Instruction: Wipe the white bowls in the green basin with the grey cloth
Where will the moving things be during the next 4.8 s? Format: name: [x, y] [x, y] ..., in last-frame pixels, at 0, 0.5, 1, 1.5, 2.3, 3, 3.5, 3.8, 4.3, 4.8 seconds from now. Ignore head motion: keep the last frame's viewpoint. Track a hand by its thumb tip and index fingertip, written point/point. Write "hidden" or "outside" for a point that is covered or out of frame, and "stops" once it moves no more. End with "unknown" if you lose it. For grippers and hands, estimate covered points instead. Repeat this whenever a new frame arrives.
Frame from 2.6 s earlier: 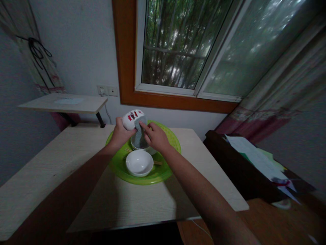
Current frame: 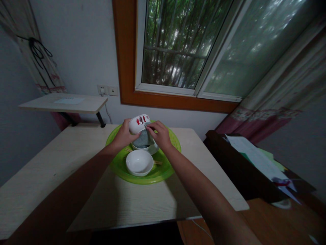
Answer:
grey cloth: [143, 138] [144, 136] [143, 138] [143, 138] [144, 138] [143, 133] [143, 134] [144, 138] [145, 127] [147, 139]
right hand: [147, 128]/[146, 128] [146, 130]/[143, 129] [146, 130]/[143, 129] [148, 129]/[146, 129] [150, 127]/[146, 125] [144, 134]/[139, 132] [145, 133]/[140, 132] [150, 129]/[145, 128] [146, 132]/[141, 130] [154, 126]/[149, 118]

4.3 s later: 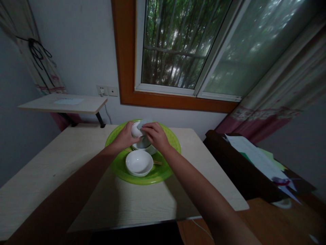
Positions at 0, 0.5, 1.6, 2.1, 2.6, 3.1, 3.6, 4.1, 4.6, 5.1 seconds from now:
grey cloth: [144, 127] [146, 139] [145, 138] [147, 139] [145, 140] [144, 140] [144, 141] [149, 128] [142, 126] [143, 136]
left hand: [139, 137]/[136, 126] [139, 137]/[137, 126] [139, 136]/[134, 124] [139, 136]/[134, 125] [139, 135]/[132, 124] [139, 133]/[130, 123] [139, 134]/[131, 123] [139, 135]/[135, 122] [139, 133]/[131, 123] [140, 132]/[130, 123]
right hand: [146, 132]/[140, 130] [154, 126]/[148, 118] [153, 124]/[149, 117] [148, 128]/[145, 116] [154, 124]/[148, 122] [147, 130]/[151, 116] [142, 136]/[151, 116] [144, 135]/[148, 116] [144, 136]/[142, 120] [149, 127]/[148, 117]

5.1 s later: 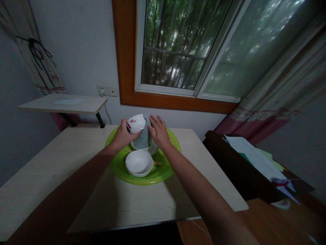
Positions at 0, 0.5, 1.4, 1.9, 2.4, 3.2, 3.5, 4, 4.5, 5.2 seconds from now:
grey cloth: [143, 136] [144, 136] [145, 138] [144, 127] [145, 130] [144, 138] [145, 138] [145, 139] [144, 139] [145, 142]
right hand: [149, 127]/[148, 117] [150, 129]/[145, 127] [151, 128]/[146, 126] [145, 133]/[140, 129] [147, 130]/[143, 125] [146, 133]/[140, 123] [149, 129]/[143, 120] [149, 130]/[144, 120] [149, 129]/[145, 118] [144, 131]/[148, 117]

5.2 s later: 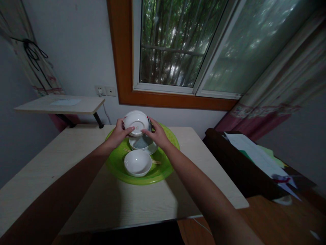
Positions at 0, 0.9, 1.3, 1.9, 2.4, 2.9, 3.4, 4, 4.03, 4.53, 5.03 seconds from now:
white bowl with red and black pattern: [137, 123] [140, 130] [140, 132] [137, 136] [134, 136] [133, 133] stops
grey cloth: [144, 141] [151, 127] [153, 128] [151, 131] [149, 133] [146, 140] [145, 140] [144, 141] [143, 142] [145, 139] [144, 138]
right hand: [142, 130]/[147, 116] [146, 130]/[146, 118] [146, 128]/[145, 119] [142, 133]/[141, 123] [140, 134]/[138, 125] [142, 131]/[137, 125] [141, 132]/[138, 123] [141, 133]/[138, 123] [140, 134]/[137, 124] [142, 132]/[140, 123] [144, 130]/[139, 126]

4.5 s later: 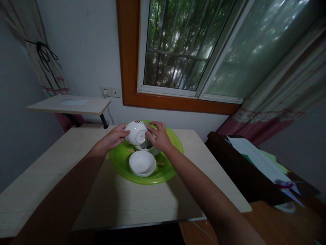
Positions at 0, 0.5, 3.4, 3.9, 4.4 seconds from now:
grey cloth: [149, 140] [148, 139] [141, 137] [138, 136] [136, 136]
left hand: [131, 132]/[132, 127] [129, 130]/[131, 127] [126, 127]/[127, 124] [126, 125]/[129, 121] [125, 126]/[127, 124]
right hand: [147, 133]/[144, 125] [149, 132]/[144, 127] [143, 138]/[138, 128] [141, 142]/[134, 133] [141, 143]/[134, 134]

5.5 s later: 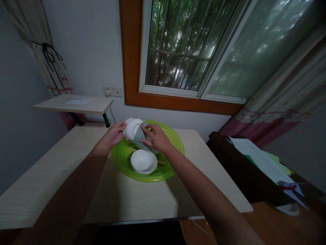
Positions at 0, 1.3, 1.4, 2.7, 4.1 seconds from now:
grey cloth: [141, 136] [147, 128] [147, 128] [147, 136] [144, 135]
left hand: [128, 125]/[130, 123] [133, 130]/[134, 127] [133, 130]/[134, 127] [128, 123]/[131, 120] [130, 125]/[132, 123]
right hand: [142, 140]/[140, 127] [147, 136]/[141, 130] [147, 135]/[141, 129] [147, 140]/[141, 137] [142, 142]/[136, 138]

